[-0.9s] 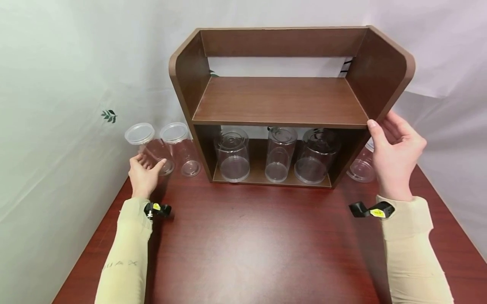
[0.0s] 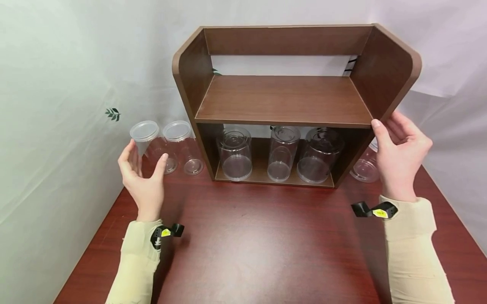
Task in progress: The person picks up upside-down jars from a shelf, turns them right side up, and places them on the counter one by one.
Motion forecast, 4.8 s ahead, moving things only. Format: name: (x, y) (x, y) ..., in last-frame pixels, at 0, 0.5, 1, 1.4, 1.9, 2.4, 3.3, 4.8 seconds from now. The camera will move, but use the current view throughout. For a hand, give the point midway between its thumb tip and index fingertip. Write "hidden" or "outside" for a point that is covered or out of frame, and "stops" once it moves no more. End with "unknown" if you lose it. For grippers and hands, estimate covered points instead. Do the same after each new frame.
left hand: (142, 148) (173, 152) (213, 161) (239, 167) (276, 177) (315, 183) (324, 154) (323, 154)

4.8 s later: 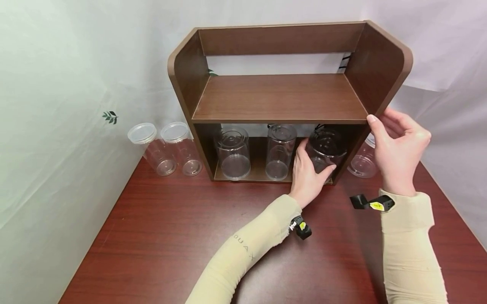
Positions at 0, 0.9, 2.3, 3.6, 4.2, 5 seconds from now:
large clear plastic jar with lid: (323, 155) (309, 171) (285, 181) (294, 186) (303, 187) (318, 186)
left hand: (320, 151) (297, 167) (263, 182) (221, 160) (169, 114) (181, 91)

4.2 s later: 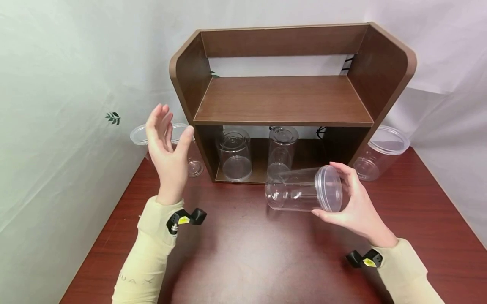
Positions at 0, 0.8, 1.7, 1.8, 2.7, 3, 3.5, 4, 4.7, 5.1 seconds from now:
large clear plastic jar with lid: (304, 189) (318, 189) (342, 189) (344, 188) (384, 187) (397, 186) (412, 183) (422, 171) (417, 159) (416, 158)
left hand: (170, 116) (183, 92) (176, 88) (176, 89) unknown
right hand: (321, 190) (330, 185) (355, 184) (359, 184) (405, 182) (416, 180) (436, 177) (443, 164) (435, 149) (448, 150)

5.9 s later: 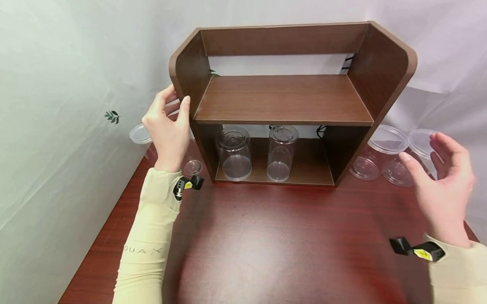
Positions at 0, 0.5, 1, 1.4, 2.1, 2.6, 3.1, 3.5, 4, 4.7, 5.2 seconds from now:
right hand: (422, 147) (390, 150) (352, 159) (333, 161) (311, 160) (296, 164) (287, 157) (282, 150) (281, 150) (284, 154) (286, 160)

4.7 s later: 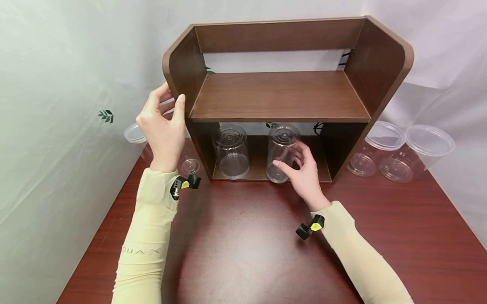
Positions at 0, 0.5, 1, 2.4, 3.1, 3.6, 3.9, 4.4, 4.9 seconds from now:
tall narrow clear jar with lid: (281, 153) (282, 159) (284, 163) (289, 169) (281, 165) (274, 163) (267, 164) (246, 168) (213, 171)
left hand: (170, 86) (170, 86) (175, 118) (271, 187) (255, 181) (247, 179) (241, 178) (226, 174) (195, 168)
right hand: (281, 152) (283, 158) (286, 165) (292, 171) (318, 157) (364, 139) (387, 126) (378, 108) (378, 103)

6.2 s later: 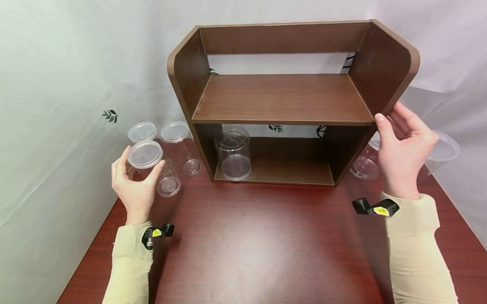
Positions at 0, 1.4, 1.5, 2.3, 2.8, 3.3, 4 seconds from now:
wide clear plastic jar: (234, 154) (234, 154) (234, 154) (234, 154) (234, 154) (242, 156) (245, 158)
left hand: (140, 154) (140, 148) (146, 149) (211, 162) (225, 158) (232, 163) (235, 150)

